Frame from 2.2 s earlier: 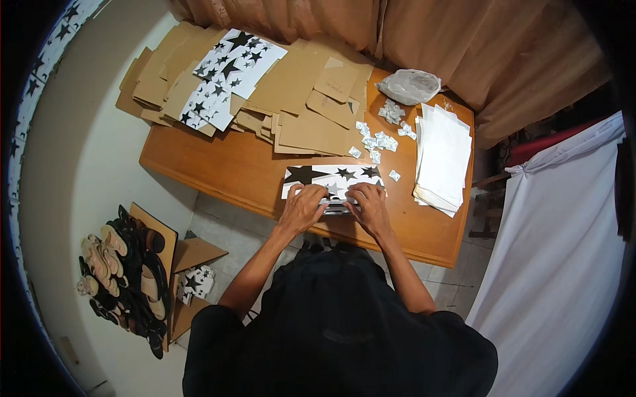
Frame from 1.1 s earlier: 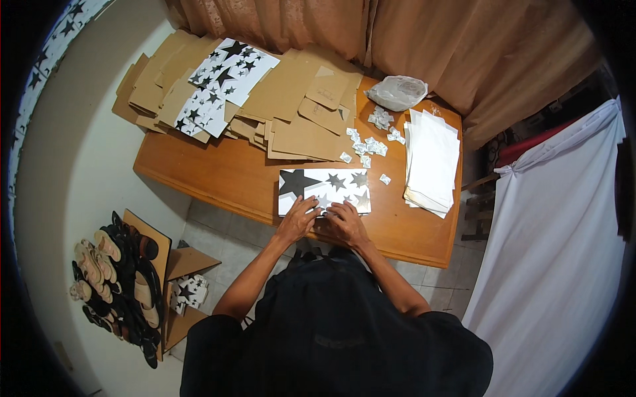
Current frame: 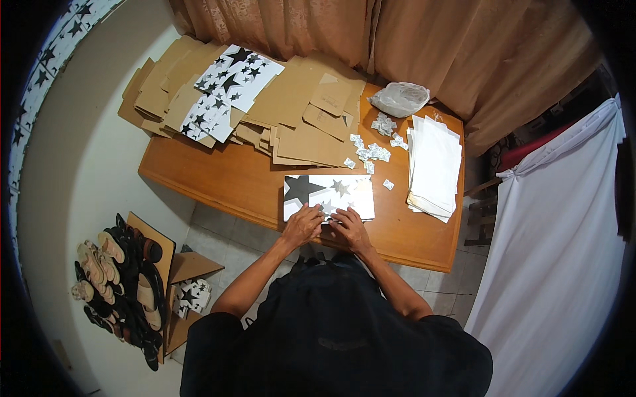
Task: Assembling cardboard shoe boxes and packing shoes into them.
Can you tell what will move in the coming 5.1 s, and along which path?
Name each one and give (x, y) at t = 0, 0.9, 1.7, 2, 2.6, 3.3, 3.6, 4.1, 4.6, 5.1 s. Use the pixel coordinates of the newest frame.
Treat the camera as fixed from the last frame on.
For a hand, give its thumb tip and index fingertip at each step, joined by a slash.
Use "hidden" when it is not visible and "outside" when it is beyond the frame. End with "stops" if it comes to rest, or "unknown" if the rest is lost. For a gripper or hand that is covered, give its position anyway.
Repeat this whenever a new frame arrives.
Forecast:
right hand: (336, 234)/(330, 222) (336, 232)/(331, 221) (334, 233)/(331, 222) (334, 232)/(331, 222) (333, 232)/(330, 222) (337, 230)/(331, 220) (337, 230)/(330, 219) (339, 223)/(335, 210) (356, 204)/(356, 190) (346, 221)/(339, 214)

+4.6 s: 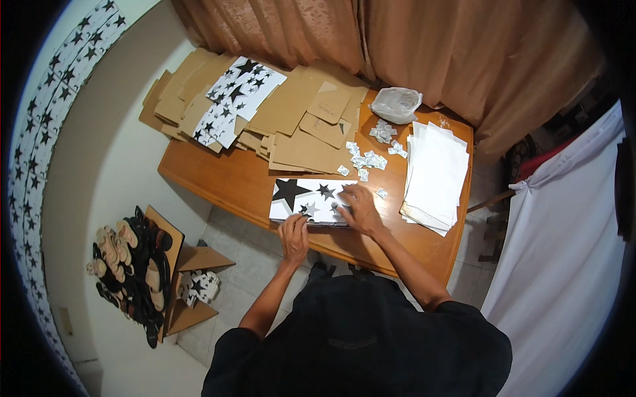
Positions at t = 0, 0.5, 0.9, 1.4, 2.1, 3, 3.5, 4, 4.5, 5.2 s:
left hand: (305, 226)/(303, 219) (303, 224)/(310, 215) (306, 228)/(309, 218) (310, 226)/(312, 218) (311, 225)/(311, 219) (310, 229)/(314, 224) (310, 230)/(313, 225) (312, 225)/(311, 214) (309, 219)/(308, 210) (348, 237)/(334, 226)
right hand: (341, 209)/(341, 196) (336, 226)/(329, 218) (333, 229)/(330, 218) (330, 228)/(329, 220) (320, 233)/(317, 222) (323, 232)/(318, 224) (324, 232)/(320, 224) (324, 230)/(319, 222) (319, 221)/(319, 214) (352, 186)/(356, 173)

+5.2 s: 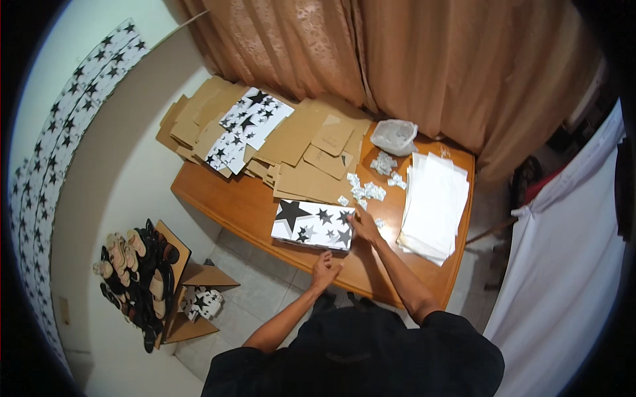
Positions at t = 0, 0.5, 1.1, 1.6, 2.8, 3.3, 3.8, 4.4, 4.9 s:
white shoe box with black stars: (313, 224) (306, 232) (186, 247) (39, 263) hidden hidden hidden hidden hidden
left hand: (343, 266)/(330, 255) (327, 264)/(302, 258) (220, 279)/(195, 279) (80, 289)/(63, 288) unknown
right hand: (348, 217)/(353, 206) (343, 240)/(340, 222) (244, 242)/(226, 211) (85, 238)/(59, 201) unknown

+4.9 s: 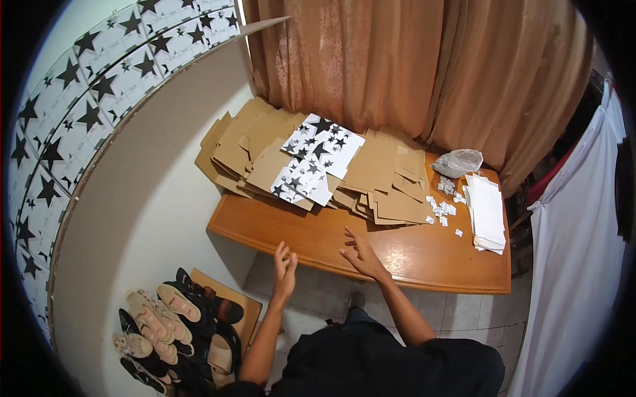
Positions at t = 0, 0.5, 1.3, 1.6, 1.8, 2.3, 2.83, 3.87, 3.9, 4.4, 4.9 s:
white shoe box with black stars: (317, 158) (317, 158) (321, 157) (326, 158) (338, 153) (437, 198) (494, 227) (500, 209) (500, 208) (506, 210) (489, 218)
left hand: (291, 254)/(281, 242) (322, 227)/(310, 223) (301, 196)/(291, 187) (311, 194)/(309, 189) (326, 185)/(324, 180) (408, 219)/(409, 213) (460, 259)/(473, 253) (470, 242)/(492, 216) (472, 243)/(494, 214) (487, 230)/(498, 207) (482, 207)/(476, 192)
right hand: (341, 253)/(347, 229) (343, 228)/(344, 211) (334, 204)/(337, 198) (354, 197)/(354, 191) (373, 195)/(374, 190) (442, 239)/(459, 231) (485, 264)/(499, 249) (516, 236)/(520, 222) (517, 233)/(520, 220) (513, 219)/(505, 213) (494, 260)/(486, 243)

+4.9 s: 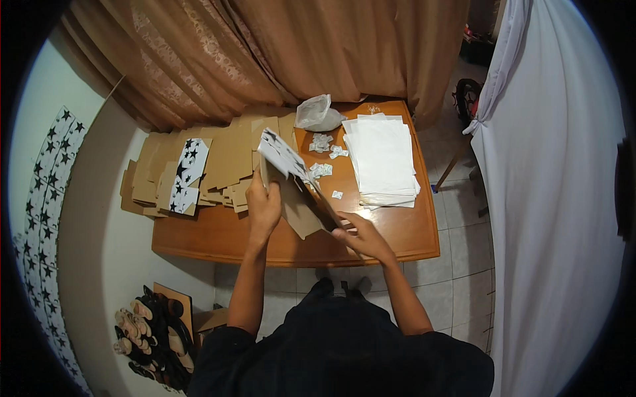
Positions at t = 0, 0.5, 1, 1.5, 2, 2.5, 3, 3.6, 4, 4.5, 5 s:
white shoe box with black stars: (298, 189) (280, 209) (301, 211) (309, 216) (307, 212) (298, 198) (304, 207) (306, 211) (308, 213) (308, 212) (314, 214)
left hand: (272, 181)/(265, 164) (226, 196)/(228, 181) (274, 198)/(274, 188) (287, 213)/(288, 198) (289, 213)/(283, 193) (273, 198)/(270, 181) (303, 210)/(285, 185) (310, 217)/(297, 196) (314, 263)/(307, 216) (285, 182)/(278, 169) (274, 208)/(274, 189)
right hand: (333, 238)/(336, 212) (326, 201)/(325, 202) (328, 200)/(335, 205) (330, 213)/(336, 199) (316, 223)/(324, 196) (328, 219)/(323, 187) (321, 221)/(316, 192) (314, 223)/(321, 196) (313, 224)/(322, 200) (320, 230)/(323, 202) (334, 225)/(317, 200)

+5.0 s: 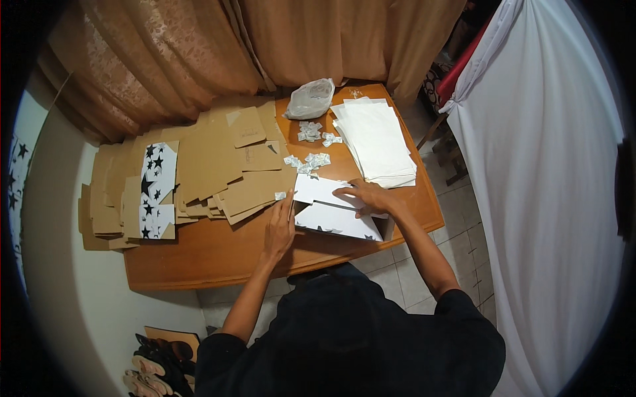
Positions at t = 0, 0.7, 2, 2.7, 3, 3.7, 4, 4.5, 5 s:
left hand: (291, 212)/(290, 190) (310, 230)/(303, 208) (319, 235)/(316, 215) (323, 240)/(317, 222) (319, 238)/(313, 220) (341, 214)/(338, 197) stops
right hand: (356, 218)/(334, 194) (322, 219)/(325, 204) (320, 214)/(316, 206) (326, 223)/(320, 219) (363, 205)/(362, 190) (362, 231)/(360, 209) (363, 233)/(357, 212) (366, 231)/(360, 212) (356, 234)/(358, 214)

